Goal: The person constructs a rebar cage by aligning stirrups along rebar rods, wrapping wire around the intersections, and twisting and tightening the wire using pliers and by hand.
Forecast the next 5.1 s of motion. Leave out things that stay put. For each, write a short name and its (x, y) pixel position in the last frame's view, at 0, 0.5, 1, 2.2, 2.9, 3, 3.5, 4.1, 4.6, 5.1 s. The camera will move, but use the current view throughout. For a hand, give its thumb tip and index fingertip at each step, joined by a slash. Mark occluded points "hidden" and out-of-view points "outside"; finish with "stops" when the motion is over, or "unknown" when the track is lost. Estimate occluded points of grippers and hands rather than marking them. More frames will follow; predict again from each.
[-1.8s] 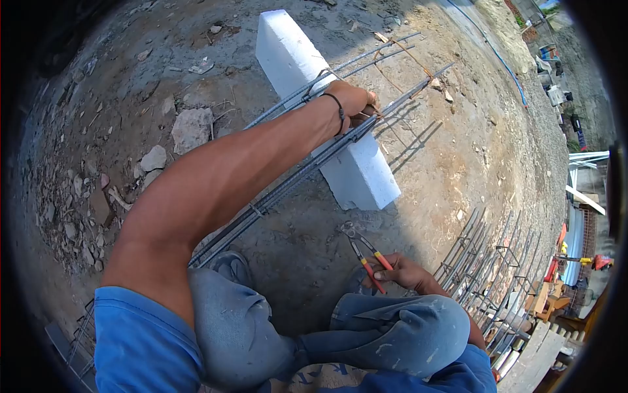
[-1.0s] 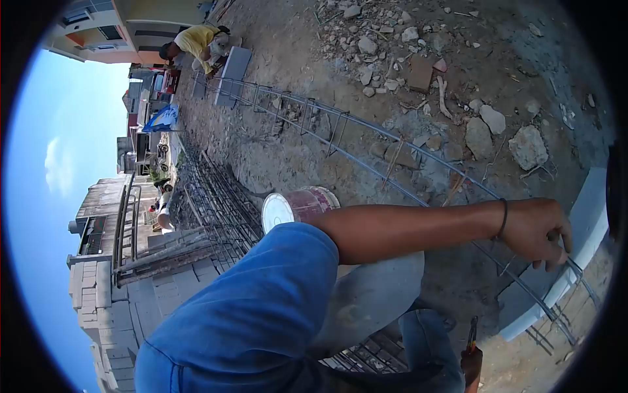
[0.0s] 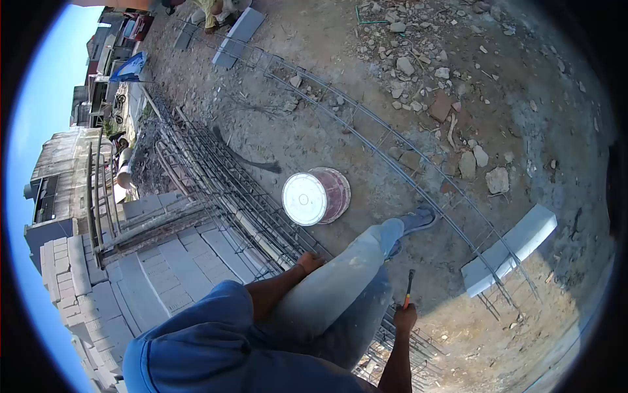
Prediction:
pliers with red and yellow handles: (408, 290) (401, 291) (343, 206) (349, 191) (383, 185) (383, 181) (388, 187) stops
long rebar cage: (368, 128) (368, 128) (368, 128) (368, 128) (361, 121) (363, 120) (368, 118) (349, 109) stops
maroon and white bucket: (316, 197) (316, 197) (316, 197) (328, 194) (332, 188) stops
left hand: (323, 258)/(320, 262) (241, 205)/(240, 208) (263, 105)/(266, 104) (318, 167)/(316, 169) (350, 133)/(348, 123) (347, 135)/(344, 127) (351, 129)/(348, 128) (344, 135)/(343, 128) (336, 125)/(337, 120) (333, 122)/(333, 116)
right hand: (398, 305)/(404, 309) (388, 304)/(393, 309) (323, 200)/(322, 201) (340, 191)/(341, 197) (374, 191)/(378, 192) (367, 193)/(370, 195) (363, 159)/(363, 160) (346, 144)/(344, 147) stops

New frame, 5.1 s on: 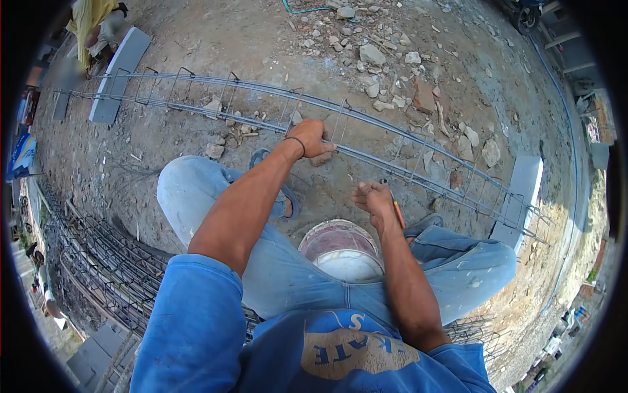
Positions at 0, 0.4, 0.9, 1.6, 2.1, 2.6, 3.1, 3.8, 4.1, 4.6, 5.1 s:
pliers with red and yellow handles: (395, 206) (395, 206) (395, 206) (395, 206) (395, 206) (395, 206) (395, 206) (395, 206) (385, 196) (386, 189) hidden
long rebar cage: (319, 123) (329, 125) (307, 120) (310, 122) (347, 131) (368, 139) (355, 133) (408, 156) (407, 154) (344, 140) (344, 140)
left hand: (332, 149)/(323, 141) (328, 146)/(320, 139) (336, 154)/(323, 142) (363, 152)/(362, 147) (358, 143)/(354, 142) (388, 147)/(392, 126) (360, 149)/(348, 115) (412, 188)/(413, 161) (411, 191)/(408, 168) (232, 94)/(226, 75) (244, 187)/(242, 176)
right hand: (361, 183)/(358, 187) (364, 180)/(361, 186) (360, 182)/(356, 186) (374, 181)/(369, 184) (388, 181)/(382, 184) (414, 186)/(412, 187) (413, 185)/(408, 186) (431, 193)/(426, 192) (429, 211)/(425, 210) (386, 195)/(384, 198) (378, 214)/(376, 208)

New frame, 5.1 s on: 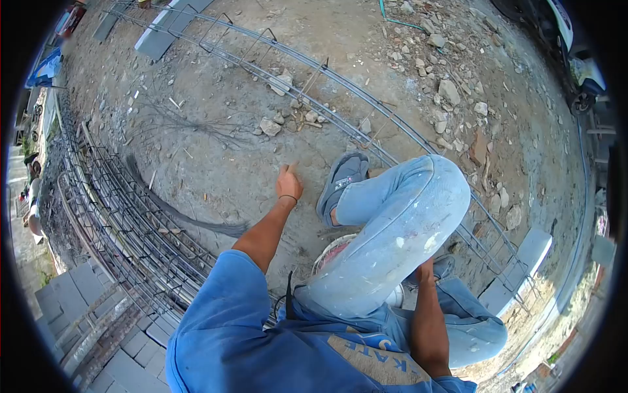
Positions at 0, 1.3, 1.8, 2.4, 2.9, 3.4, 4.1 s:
long rebar cage: (343, 106) (343, 106) (343, 106) (494, 242) (494, 239) (496, 246) (495, 245)
thin tie wire: hidden (553, 338) (493, 377) (483, 320) (479, 315) (487, 301) (491, 291)
left hand: (295, 177)/(296, 164) (507, 351)/(499, 353) (524, 326)/(527, 317) (494, 257)/(496, 246) (482, 258)/(483, 237) (486, 262)/(481, 251) (489, 259)/(481, 251)
right hand: (413, 244)/(412, 237) (541, 364)/(550, 344) (520, 378)/(526, 372) (514, 295)/(512, 295) (513, 296)/(508, 300) (519, 291)/(513, 300) (519, 288)/(516, 292)

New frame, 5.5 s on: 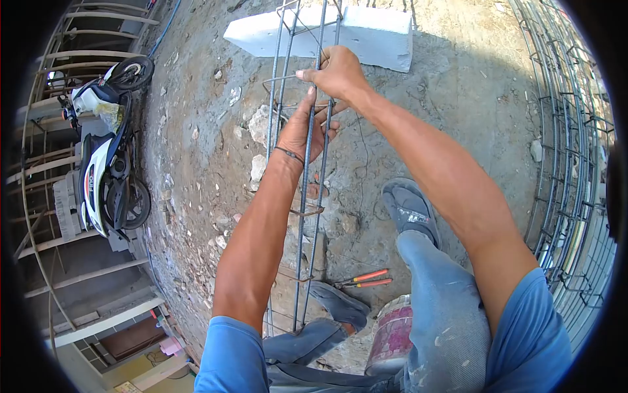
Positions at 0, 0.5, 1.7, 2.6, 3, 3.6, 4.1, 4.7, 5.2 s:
long rebar cage: (294, 246) (292, 248) (297, 275) (297, 275) (295, 275) (294, 275) (294, 272) (284, 269) (285, 270)
thin tie wire: (364, 147) (364, 146) (400, 125) (311, 182) (312, 180) (318, 177) (375, 130) (346, 223) (322, 203)
rusty rectangular stirrup: (307, 210) (307, 210) (294, 197) (293, 182) (292, 182) (290, 183) stops
left hand: (309, 86)/(335, 103) (327, 102)/(336, 105) (304, 193)/(310, 197) (303, 180)/(318, 195) (289, 184)/(311, 191) (320, 203)/(319, 198) (315, 193)/(311, 207) (315, 193)/(306, 199) (317, 193)/(308, 196)
right hand: (301, 76)/(322, 74) (301, 78)/(324, 76) (374, 136)/(380, 141) (306, 201)/(331, 186) (306, 198)/(328, 186) (312, 198)/(325, 181) (371, 138)/(360, 134) (373, 227)/(367, 229) (322, 205)/(322, 209)

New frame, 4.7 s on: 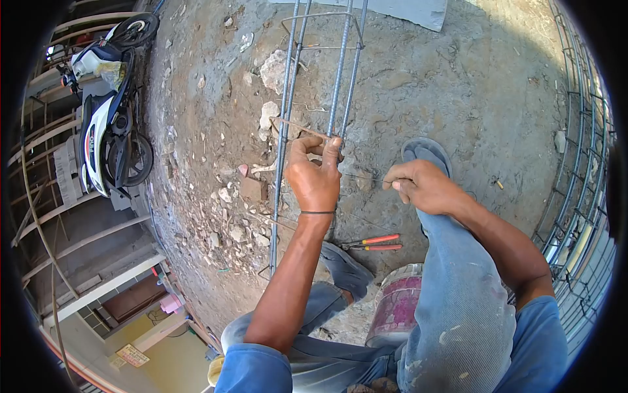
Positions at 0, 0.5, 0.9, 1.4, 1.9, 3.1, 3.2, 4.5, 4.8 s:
thin tie wire: (368, 178) (343, 153) (342, 151) (342, 147) (343, 136) (339, 139) (337, 138) (337, 141) (327, 133)
left hand: (336, 140)/(325, 147) (338, 140)/(327, 144) (336, 140)/(333, 152) (336, 140)/(332, 151) (337, 140)/(333, 150) (315, 126)/(328, 141) (315, 126)/(328, 141) (312, 127)/(330, 140) (308, 128)/(329, 141)
right hand: (398, 186)/(391, 187) (344, 154)/(342, 160) (343, 152)/(346, 155) (345, 150)/(344, 151) (348, 138)/(353, 135) (340, 134)/(339, 135) (338, 136)/(338, 137) (328, 132)/(318, 132) (317, 114)/(316, 121)

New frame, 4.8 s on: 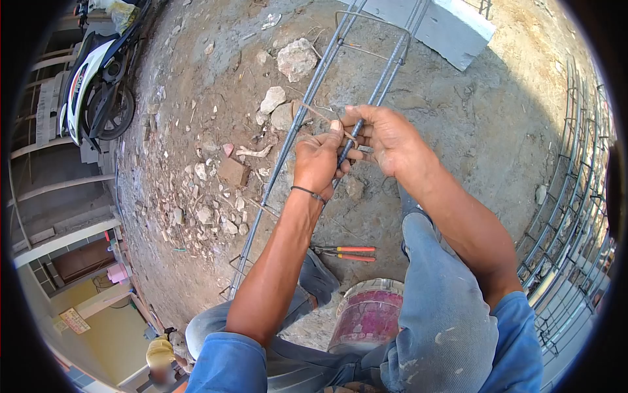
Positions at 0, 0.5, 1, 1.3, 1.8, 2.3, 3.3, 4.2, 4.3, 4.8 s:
pliers with red and yellow handles: (345, 253) (345, 253) (345, 253) (345, 253) (345, 253) (345, 253) (345, 253) (347, 261) (355, 255) (371, 267)
thin tie wire: (351, 133) (351, 139) (352, 137) (349, 140) (399, 164) (405, 200) (390, 177) hidden hidden hidden
rusty rectangular stirrup: (324, 120) (310, 114) (310, 116) (312, 117) (306, 118) (306, 119) (313, 122) (315, 123) stops
left hand: (336, 122)/(352, 142) (337, 122)/(351, 143) (350, 128)/(346, 149) (351, 130)/(344, 150) (341, 126)/(346, 144) (343, 128)/(349, 142) (360, 139)/(354, 143) (358, 152)/(344, 143) stops
right hand: (350, 112)/(344, 118) (353, 132)/(358, 135) (363, 163)/(360, 146) (361, 160)/(355, 144) (352, 128)/(354, 119) (368, 154)/(354, 145) (361, 255)/(359, 247) (345, 257)/(342, 259) (355, 254)/(356, 258) (419, 258)/(412, 244)

